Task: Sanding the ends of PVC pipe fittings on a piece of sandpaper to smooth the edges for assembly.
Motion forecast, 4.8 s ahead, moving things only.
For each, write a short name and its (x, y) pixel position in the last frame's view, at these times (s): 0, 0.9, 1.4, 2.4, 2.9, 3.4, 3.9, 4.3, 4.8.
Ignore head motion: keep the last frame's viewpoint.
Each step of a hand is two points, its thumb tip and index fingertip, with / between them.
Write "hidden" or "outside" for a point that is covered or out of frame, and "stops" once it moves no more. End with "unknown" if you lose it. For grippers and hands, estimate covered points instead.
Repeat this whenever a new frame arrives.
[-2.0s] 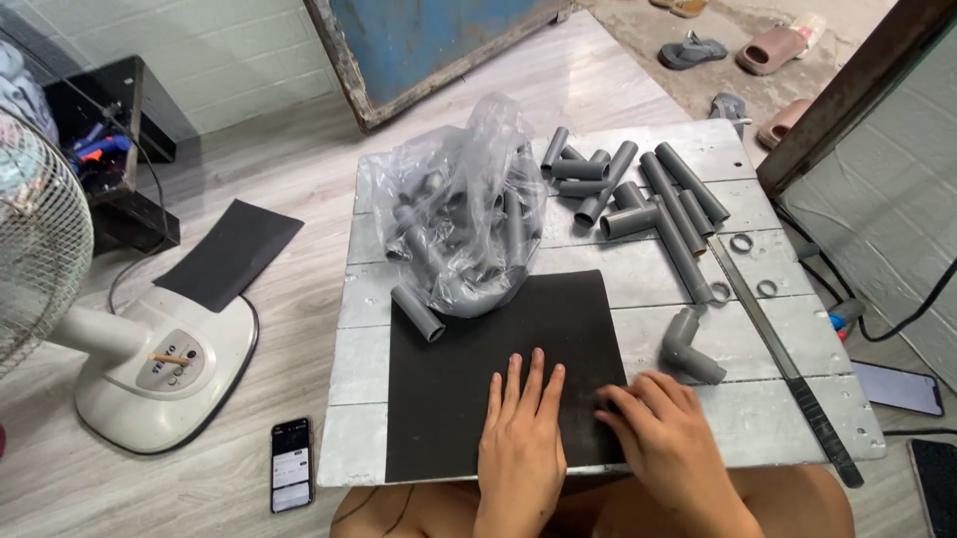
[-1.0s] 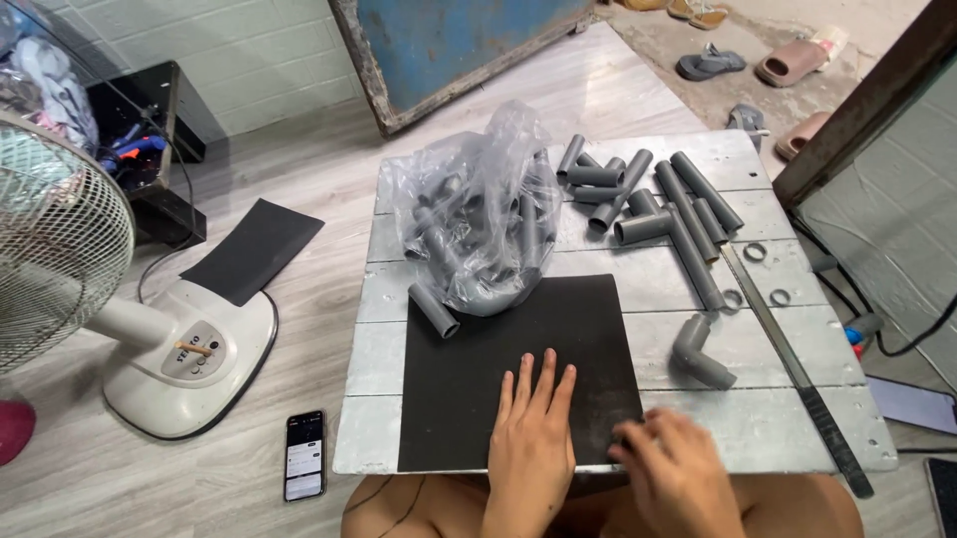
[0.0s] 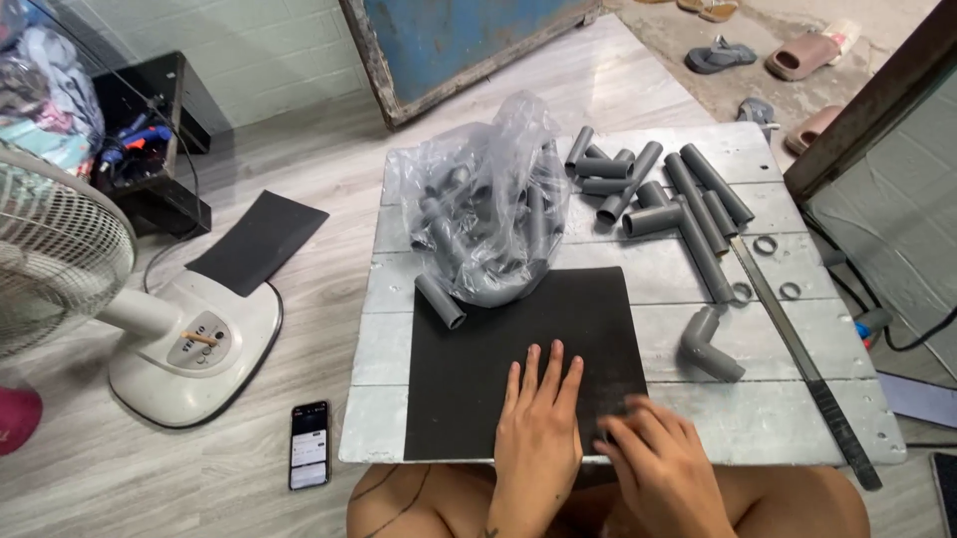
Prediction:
short gray PVC pipe piece: (606, 435) (607, 434) (664, 433) (641, 473) (635, 479) (631, 488) stops
left hand: (568, 416)/(575, 361) (567, 413)/(575, 358) (567, 408)/(577, 367) (630, 494)/(630, 491) (628, 505)/(623, 494) (621, 513)/(620, 498) (621, 514)/(624, 510) (634, 506)/(620, 514) (632, 507)/(615, 514)
right hand: (604, 448)/(604, 426) (608, 448)/(610, 428) (684, 441)/(674, 416) (653, 485)/(645, 454) (645, 487)/(626, 464) (634, 494)/(618, 472) (631, 493)/(618, 473) (632, 493)/(620, 475) (641, 488)/(623, 471)

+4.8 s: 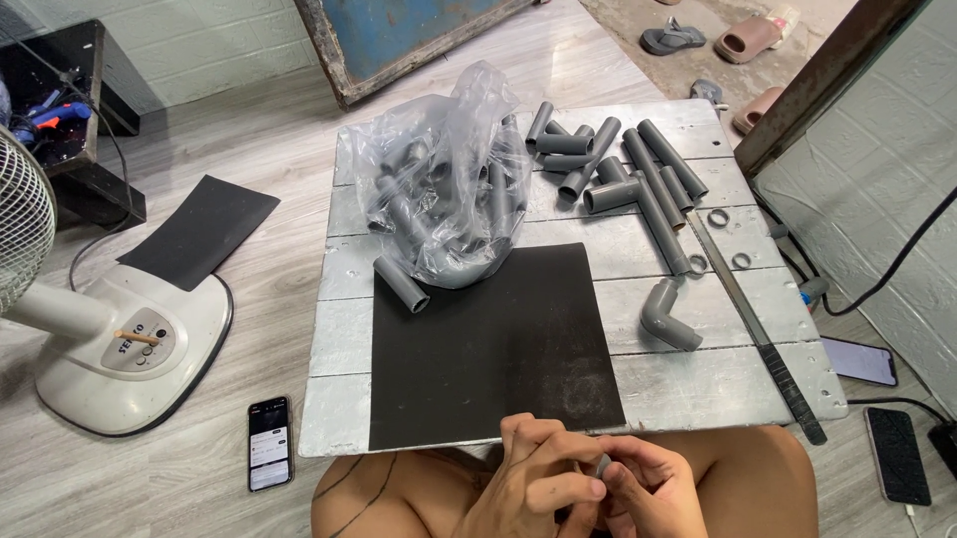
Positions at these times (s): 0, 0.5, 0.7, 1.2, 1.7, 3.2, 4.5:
short gray PVC pipe piece: (601, 466) (601, 464) (600, 458) (605, 451) (589, 447) (537, 349) (677, 411)
left hand: (603, 484)/(587, 492) (597, 476)/(589, 487) (602, 478)/(590, 445) (533, 420)/(532, 393) (574, 449)/(577, 439) (516, 390)/(508, 337) (652, 403)/(592, 337)
right hand: (610, 465)/(593, 449) (613, 464)/(595, 446) (620, 465)/(599, 442) (623, 461)/(609, 431) (594, 465)/(590, 434) (542, 360)/(528, 334) (706, 418)/(682, 391)

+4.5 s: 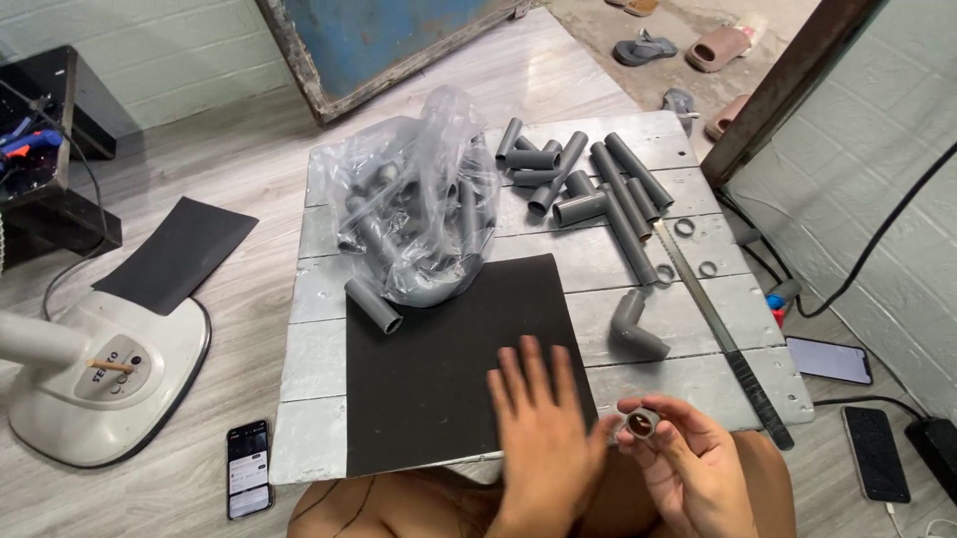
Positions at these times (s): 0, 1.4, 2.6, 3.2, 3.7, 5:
short gray PVC pipe piece: (641, 423) (565, 446) (588, 403) (595, 383) (596, 380) (562, 418)
left hand: (617, 415)/(558, 351) (541, 455)/(533, 449) (198, 440)/(176, 428) (271, 455)/(211, 432) (182, 451)/(169, 406) (546, 436)/(540, 422)
right hand: (668, 429)/(647, 403) (578, 468)/(575, 429) (595, 431)/(596, 398) (608, 409)/(603, 395) (606, 399)/(602, 371) (565, 440)/(569, 402)

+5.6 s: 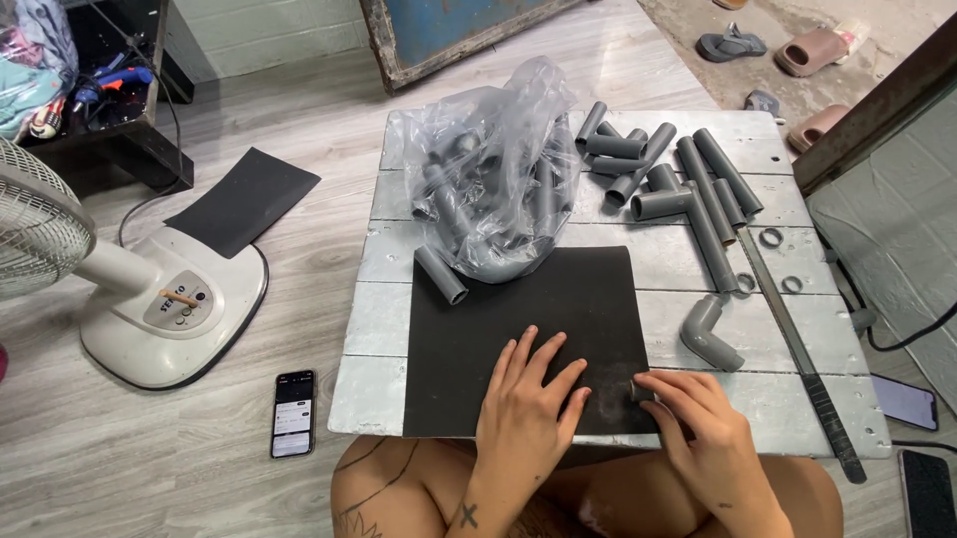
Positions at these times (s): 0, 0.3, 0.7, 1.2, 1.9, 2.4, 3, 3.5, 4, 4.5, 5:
short gray PVC pipe piece: (641, 390) (635, 361) (636, 380) (654, 371) (648, 370) (648, 382) (638, 379) (634, 394) (634, 396) (638, 385) (616, 414)
left hand: (583, 393)/(578, 366) (582, 394)/(580, 367) (255, 392)/(254, 372) (318, 402)/(268, 377) (346, 373)/(345, 323) (622, 400)/(624, 386) (619, 398)/(618, 370) (620, 410)/(622, 388) (586, 378)/(595, 360) (585, 378)/(592, 361) (571, 377)/(589, 360)
right hand: (649, 414)/(639, 380) (644, 382)/(630, 353) (646, 397)/(634, 374) (655, 387)/(656, 361) (654, 395)/(648, 359) (653, 405)/(644, 368) (645, 403)/(643, 368) (638, 415)/(633, 392) (638, 421)/(631, 394) (640, 401)/(638, 390) (618, 437)/(619, 421)

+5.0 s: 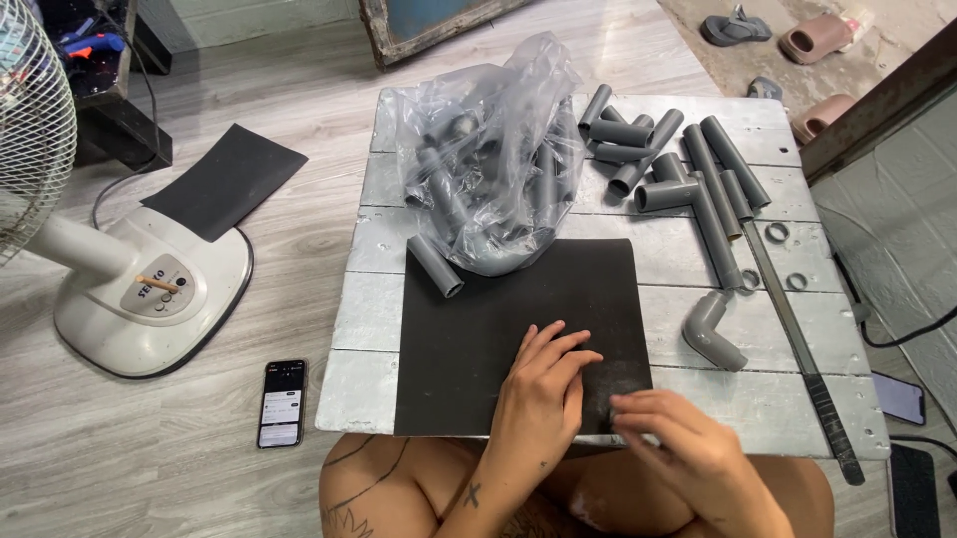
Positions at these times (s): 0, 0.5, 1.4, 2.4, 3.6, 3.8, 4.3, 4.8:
short gray PVC pipe piece: (619, 417) (621, 428) (636, 397) (600, 422) (588, 397) (622, 399) (606, 415) (599, 407)
right hand: (621, 441)/(623, 424) (626, 454)/(631, 420) (642, 423)/(631, 389) (608, 435)/(600, 415) (593, 409)/(583, 388) (624, 412)/(619, 391) (610, 429)/(606, 407) (603, 422)/(596, 396)

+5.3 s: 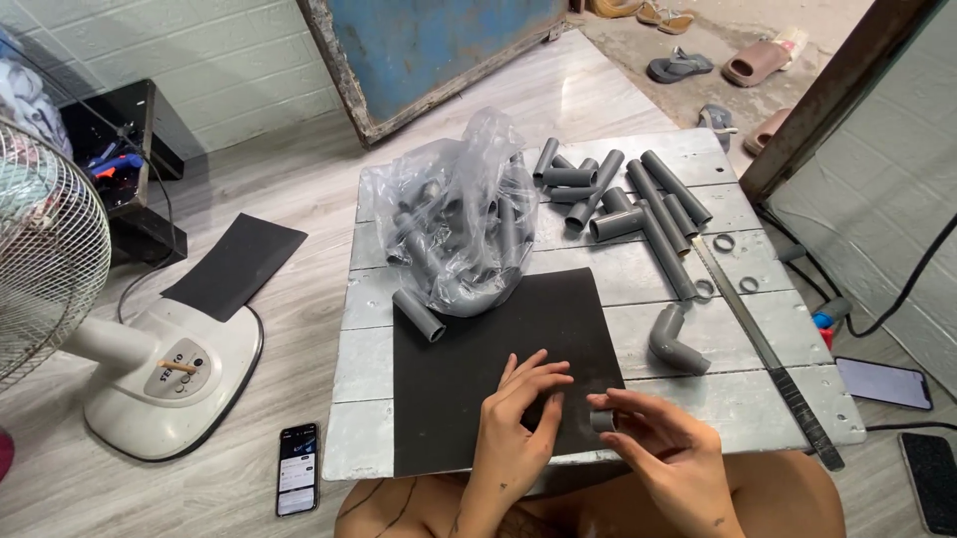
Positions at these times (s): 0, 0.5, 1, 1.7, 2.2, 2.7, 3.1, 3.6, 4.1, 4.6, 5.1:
left hand: (558, 405)/(571, 389) (576, 420)/(574, 407) (572, 426)/(572, 421) (565, 413)/(577, 390) (579, 422)/(578, 418) (579, 427)/(583, 413) (576, 430)/(578, 423) (571, 428)/(582, 412) (582, 432)/(585, 422) (576, 428)/(583, 421) (582, 438)/(583, 427)
right hand: (608, 445)/(610, 394) (597, 445)/(607, 399) (584, 447)/(584, 409) (598, 441)/(591, 401) (590, 444)/(591, 416) (603, 433)/(590, 412) (596, 435)/(584, 419) (609, 417)/(587, 417) (604, 418)/(587, 425) (603, 416)/(586, 422) (604, 415)/(592, 408)

